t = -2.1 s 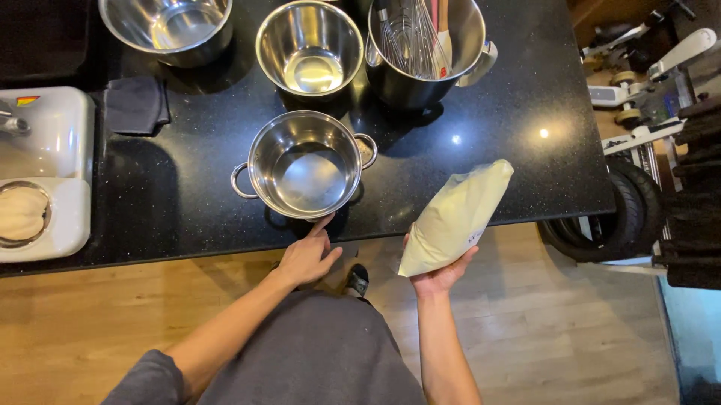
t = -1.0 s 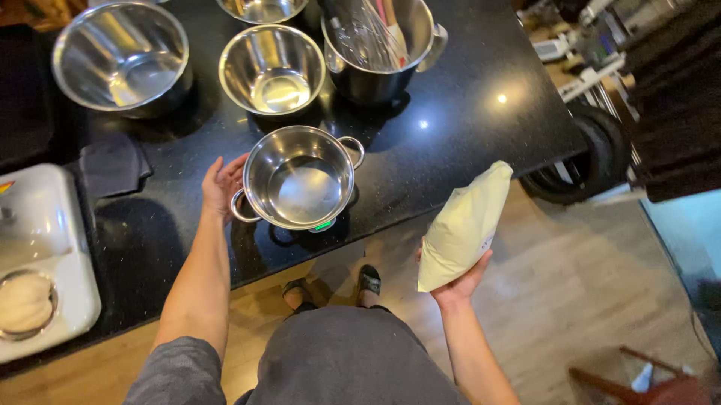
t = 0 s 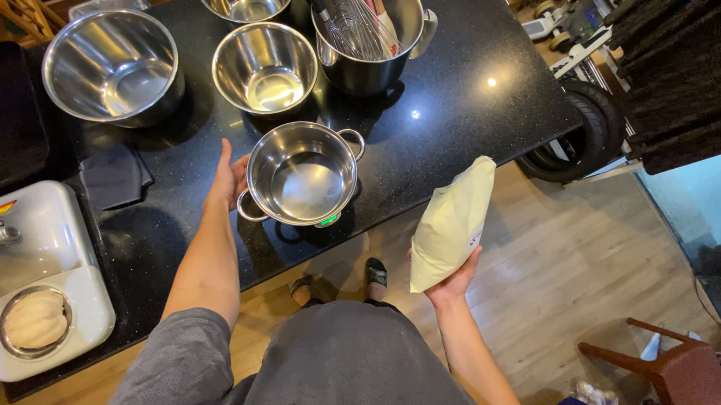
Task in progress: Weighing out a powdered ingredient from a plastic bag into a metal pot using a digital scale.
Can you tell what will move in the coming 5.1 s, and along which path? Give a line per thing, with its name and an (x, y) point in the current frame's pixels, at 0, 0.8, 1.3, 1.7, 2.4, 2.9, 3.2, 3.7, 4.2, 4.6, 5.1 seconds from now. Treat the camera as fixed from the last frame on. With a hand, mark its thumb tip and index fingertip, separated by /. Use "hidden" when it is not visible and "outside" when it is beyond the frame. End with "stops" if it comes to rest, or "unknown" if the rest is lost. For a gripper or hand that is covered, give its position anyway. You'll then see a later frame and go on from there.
small two-handled steel pot: (302, 173) (297, 178) (306, 172) (365, 142) (443, 104) (413, 129) (412, 125) (416, 109) (419, 97) (415, 97) (413, 73)
small green and white digital scale: (328, 220) (324, 223) (325, 222) (374, 191) (482, 124) stops
plastic bag of pale yellow powder: (453, 225) (454, 226) (450, 222) (467, 220) (552, 146) (548, 123) stops
left hand: (224, 140)/(266, 155) (210, 187)/(264, 187) (227, 184)/(278, 178) (291, 154)/(334, 151) (376, 112)/(370, 118) (384, 145)/(373, 143) (385, 146)/(372, 158) (420, 145)/(410, 158) (425, 133)/(419, 140) (397, 129)/(397, 142) (411, 114)/(421, 114)
right hand: (484, 247)/(438, 217) (488, 247)/(441, 219) (483, 241)/(437, 215) (498, 242)/(459, 212) (586, 162)/(538, 144) (583, 136)/(534, 120) (583, 132)/(532, 118) (582, 126)/(529, 114) (580, 130)/(530, 117) stops

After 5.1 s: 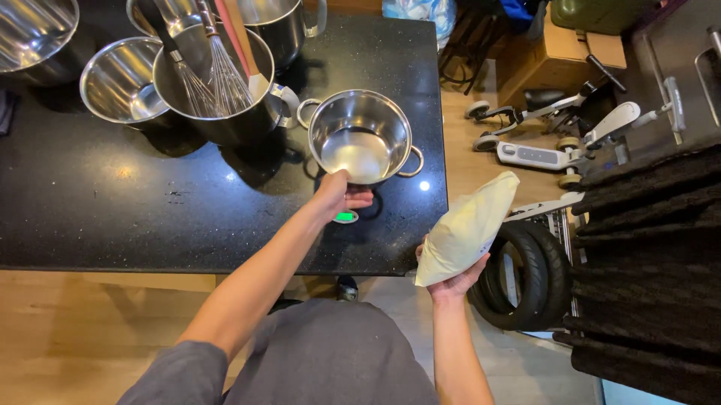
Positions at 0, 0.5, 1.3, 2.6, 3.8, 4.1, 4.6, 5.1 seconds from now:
small two-handled steel pot: (359, 138) (363, 112) (362, 112) (355, 156) (339, 146) stops
small green and white digital scale: (345, 214) (345, 214) (367, 185) (342, 208) stops
plastic bag of pale yellow powder: (465, 231) (467, 238) (457, 237) (460, 235) (333, 246) (254, 260) (210, 205) (218, 162)
left hand: (349, 175)/(363, 178) (359, 143)/(368, 144) (375, 202)/(335, 159) (342, 194)/(352, 198) (316, 250)/(282, 253) (218, 260)/(213, 277) (185, 179)/(188, 202) (223, 123)/(224, 141)
right hand: (489, 256)/(455, 223) (493, 263)/(460, 228) (486, 259)/(456, 229) (486, 257)/(451, 226) (368, 263)/(334, 242) (303, 259)/(268, 259) (319, 253)/(313, 255) (347, 246)/(353, 243)

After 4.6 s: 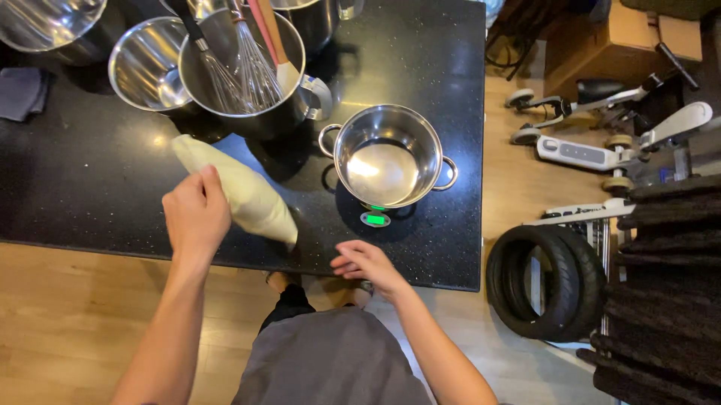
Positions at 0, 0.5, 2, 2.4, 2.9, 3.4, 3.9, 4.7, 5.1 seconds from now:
plastic bag of pale yellow powder: (240, 194) (250, 147) (236, 141) (238, 155) (306, 209) (425, 189) (473, 168) (460, 162) (459, 165)
left hand: (217, 166)/(218, 188) (259, 108)/(258, 126) (215, 99)/(224, 108) (218, 129)/(227, 142) (292, 165)/(289, 190) (429, 162)/(405, 186) (427, 128)/(423, 124) (407, 134)/(405, 134) (407, 133)/(404, 133)
right hand: (343, 249)/(336, 249) (371, 244)/(376, 240) (380, 228)/(387, 218) (381, 228)/(385, 221) (379, 216)/(335, 227) (463, 225)/(393, 198) (467, 211)/(487, 180) (453, 202)/(500, 177) (451, 203)/(496, 177)

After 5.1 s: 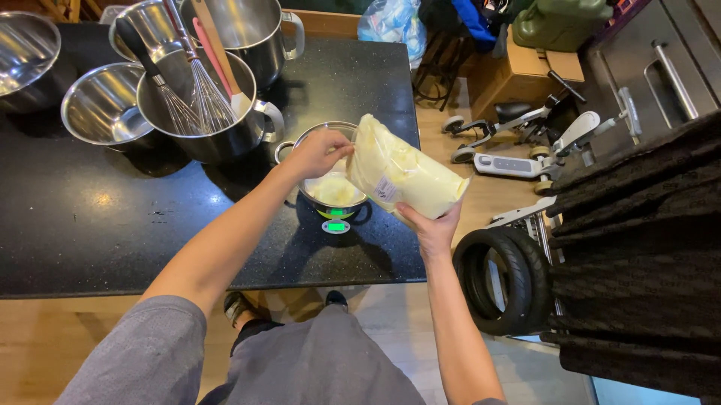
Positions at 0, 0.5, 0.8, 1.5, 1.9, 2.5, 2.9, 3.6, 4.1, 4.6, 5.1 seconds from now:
plastic bag of pale yellow powder: (401, 172) (397, 164) (391, 161) (389, 162) (386, 162) (391, 158) stops
left hand: (352, 151)/(350, 152) (355, 162)/(367, 141) (359, 161)/(365, 139) (352, 142)/(364, 138) (360, 141)/(364, 136) (365, 139)/(370, 131) (368, 137)/(369, 128) (368, 130)/(368, 126) (369, 125)/(373, 127) (367, 127)/(369, 124) (355, 120)/(361, 137)
right hand: (398, 206)/(433, 178) (394, 200)/(425, 169) (387, 194)/(414, 165) (382, 194)/(405, 166) (381, 191)/(411, 160) (384, 188)/(408, 158) stops

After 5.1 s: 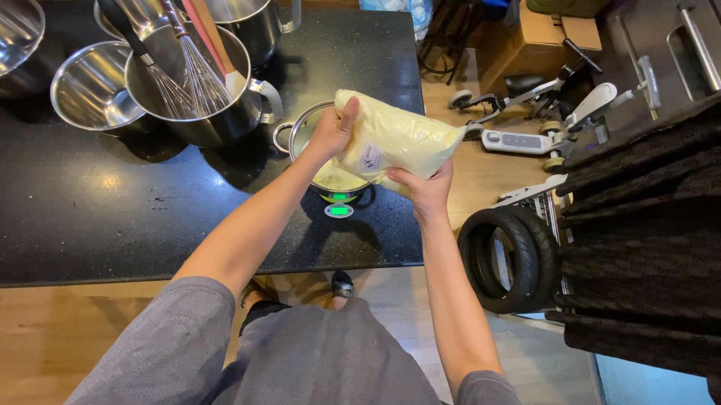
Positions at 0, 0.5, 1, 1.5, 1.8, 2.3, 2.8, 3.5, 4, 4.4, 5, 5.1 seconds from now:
plastic bag of pale yellow powder: (397, 141) (396, 141) (397, 136) (396, 142) (395, 140) (398, 137) (401, 137) (403, 135) (403, 142) (402, 154) (405, 170) (409, 170)
left hand: (356, 102)/(362, 120) (355, 97)/(375, 116) (357, 94)/(370, 115) (358, 96)/(378, 117) (359, 94)/(376, 113) (366, 93)/(376, 113) (371, 104)/(362, 125) (367, 93)/(369, 120) (384, 99)/(377, 119) (395, 113)/(378, 131) (411, 112)/(394, 133) (415, 111)/(397, 132)
right hand: (390, 172)/(414, 140) (389, 173)/(408, 142) (387, 169)/(410, 139) (387, 171)/(403, 141) (385, 167)/(411, 135) (387, 165)/(413, 135) (393, 163)/(419, 135) (393, 164)/(417, 135) (403, 163)/(428, 138) (421, 170)/(412, 155) (426, 191)/(406, 175) (429, 191)/(408, 173)

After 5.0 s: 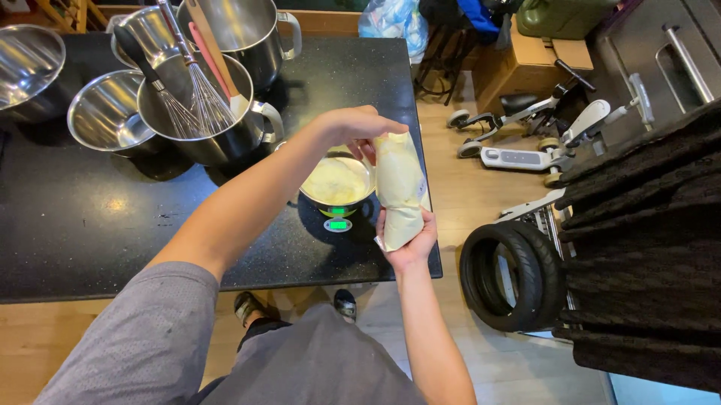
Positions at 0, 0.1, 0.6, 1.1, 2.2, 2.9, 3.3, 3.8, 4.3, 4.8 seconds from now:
plastic bag of pale yellow powder: (400, 187) (404, 187) (405, 183) (405, 184) (410, 187) (410, 189) (413, 200) (426, 243) (429, 242) (423, 244)
left hand: (404, 131)/(390, 151) (407, 130)/(391, 150) (397, 135)/(389, 144) (388, 132)/(380, 138) (358, 137)/(355, 160) (386, 138)/(371, 147) (407, 142)/(393, 153) (460, 210)/(442, 220) (448, 226)/(431, 225) (452, 229)/(435, 227)
right hand: (422, 207)/(402, 192) (424, 208)/(403, 190) (427, 205)/(403, 188) (428, 202)/(408, 188) (434, 205)/(412, 187) (428, 205)/(411, 191) (432, 221)/(412, 204) (435, 261)/(399, 244) (460, 244)/(473, 240) (469, 235)/(473, 230)

